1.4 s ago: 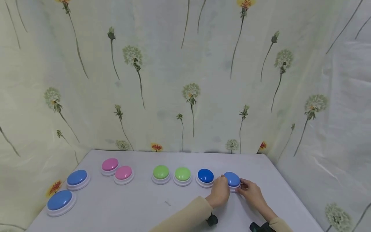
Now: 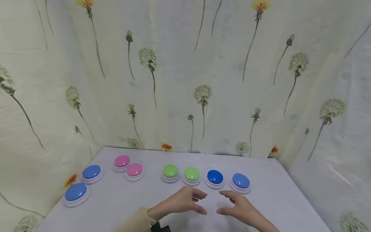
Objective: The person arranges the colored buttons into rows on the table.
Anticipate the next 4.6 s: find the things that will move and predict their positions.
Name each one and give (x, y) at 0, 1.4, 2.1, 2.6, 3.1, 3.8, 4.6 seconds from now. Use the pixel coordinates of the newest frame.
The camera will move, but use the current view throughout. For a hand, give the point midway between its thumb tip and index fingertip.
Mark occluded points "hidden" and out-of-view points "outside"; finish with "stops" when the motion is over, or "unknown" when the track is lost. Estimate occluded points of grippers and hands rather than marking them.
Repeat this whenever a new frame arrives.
light pink button: (134, 171) (134, 171) (135, 171) (134, 171) (129, 177) (130, 181) (152, 181)
left hand: (213, 201) (143, 189) (145, 170) (144, 169) (138, 175) (139, 178) (159, 179)
right hand: (224, 198) (168, 192) (149, 177) (147, 177) (144, 178) (143, 177) (163, 178)

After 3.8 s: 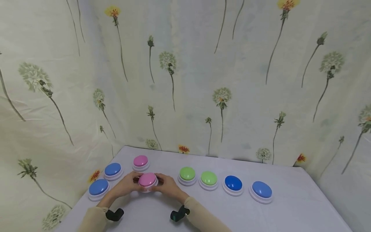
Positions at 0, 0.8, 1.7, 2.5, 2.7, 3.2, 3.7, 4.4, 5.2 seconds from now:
light pink button: (148, 181) (169, 183) (184, 195) stops
left hand: (156, 179) (176, 181) (191, 193) (185, 185) (184, 184) (174, 185) (158, 181) (148, 165) (149, 163)
right hand: (160, 178) (180, 181) (193, 193) (193, 186) (191, 184) (180, 183) (167, 175) (159, 168) (160, 172)

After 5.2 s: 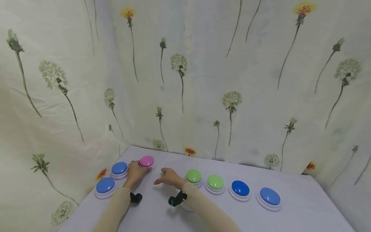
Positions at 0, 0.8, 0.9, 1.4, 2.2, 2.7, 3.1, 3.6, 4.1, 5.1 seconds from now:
bright pink button: (147, 162) (146, 165) (146, 166) (146, 173) (148, 174) (157, 177) (177, 182) (204, 194) (217, 204) (217, 206)
left hand: (155, 164) (155, 165) (154, 166) (154, 171) (155, 172) (165, 175) (183, 181) (209, 193) (221, 204) (221, 204)
right hand: (166, 173) (166, 174) (166, 174) (164, 174) (159, 173) (169, 175) (188, 180) (214, 192) (227, 204) (227, 204)

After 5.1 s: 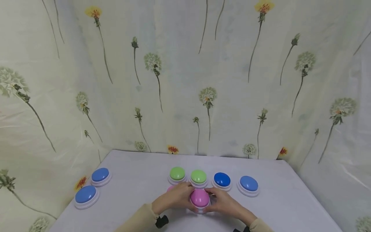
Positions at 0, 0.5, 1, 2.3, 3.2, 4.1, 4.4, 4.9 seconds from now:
light blue button: (86, 196) (86, 196) (86, 196) (86, 196) (86, 194) (91, 200) (95, 202) (95, 203)
left hand: (204, 196) (196, 187) (177, 201) (96, 199) (99, 194) (100, 196) (104, 197) (104, 199)
right hand: (209, 195) (205, 188) (188, 200) (126, 198) (114, 189) (112, 193) (110, 196) (110, 197)

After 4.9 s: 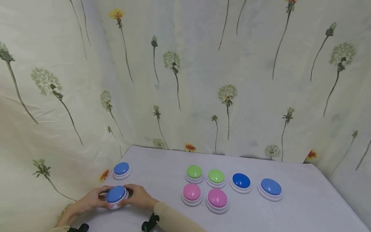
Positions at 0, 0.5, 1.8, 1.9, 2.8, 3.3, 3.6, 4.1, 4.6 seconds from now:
light blue button: (117, 196) (126, 187) (217, 192) (225, 195) (245, 208) stops
left hand: (125, 193) (133, 183) (223, 191) (231, 193) (249, 206) (247, 202) (232, 199) (206, 202) (169, 198)
right hand: (130, 192) (138, 184) (229, 189) (237, 192) (255, 206) (249, 200) (233, 194) (215, 198) (185, 212)

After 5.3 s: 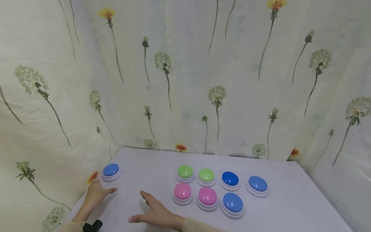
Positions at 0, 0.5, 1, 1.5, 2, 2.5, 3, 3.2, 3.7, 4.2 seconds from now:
light blue button: (111, 171) (111, 171) (111, 171) (111, 171) (112, 179) (119, 189) (121, 192) (124, 193) (147, 195) (186, 201)
left hand: (120, 181) (122, 174) (121, 172) (119, 172) (119, 178) (126, 186) (128, 189) (132, 189) (156, 192) (192, 200)
right hand: (145, 201) (139, 187) (136, 184) (136, 185) (136, 185) (135, 186) (133, 191) (135, 191) (159, 193) (195, 198)

